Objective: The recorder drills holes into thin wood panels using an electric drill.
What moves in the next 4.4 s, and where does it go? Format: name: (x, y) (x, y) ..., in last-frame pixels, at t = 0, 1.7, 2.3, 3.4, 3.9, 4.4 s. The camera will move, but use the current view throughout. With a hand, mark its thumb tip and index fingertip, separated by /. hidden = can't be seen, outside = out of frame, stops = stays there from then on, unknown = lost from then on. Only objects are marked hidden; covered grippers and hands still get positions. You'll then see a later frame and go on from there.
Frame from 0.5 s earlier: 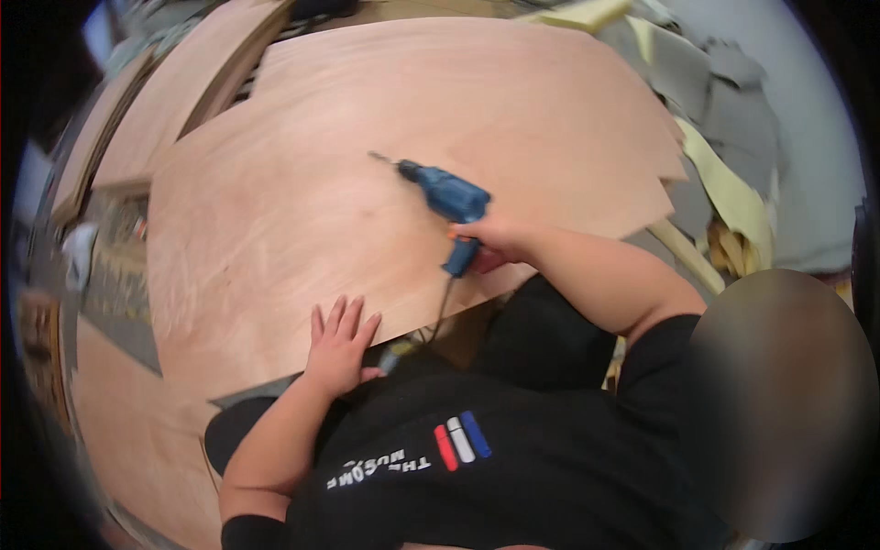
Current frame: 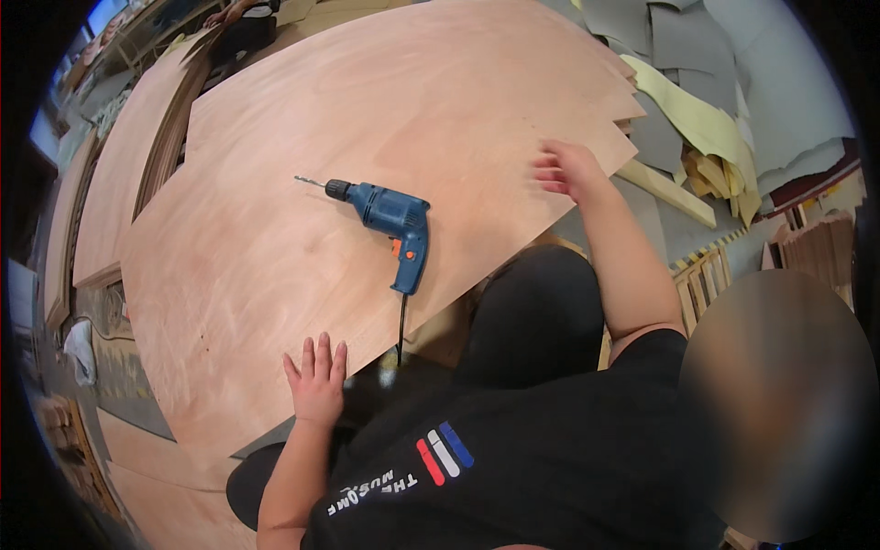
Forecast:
blue corded electric drill: (393, 216) (393, 216) (393, 216) (386, 213) (370, 221) (388, 222)
large thin plywood panel: (360, 192) (334, 193) (424, 193) (486, 192) (448, 205) (430, 200)
left hand: (336, 372)/(341, 345) (303, 337)/(315, 312) (273, 314)/(284, 270) (362, 286)/(335, 266) (363, 285)/(341, 266) (320, 278)/(286, 266)
right hand: (546, 140)/(541, 150) (624, 277)/(612, 275) (639, 365)/(623, 363) (630, 309)/(624, 305) (630, 336)/(623, 335) (660, 288)/(662, 301)

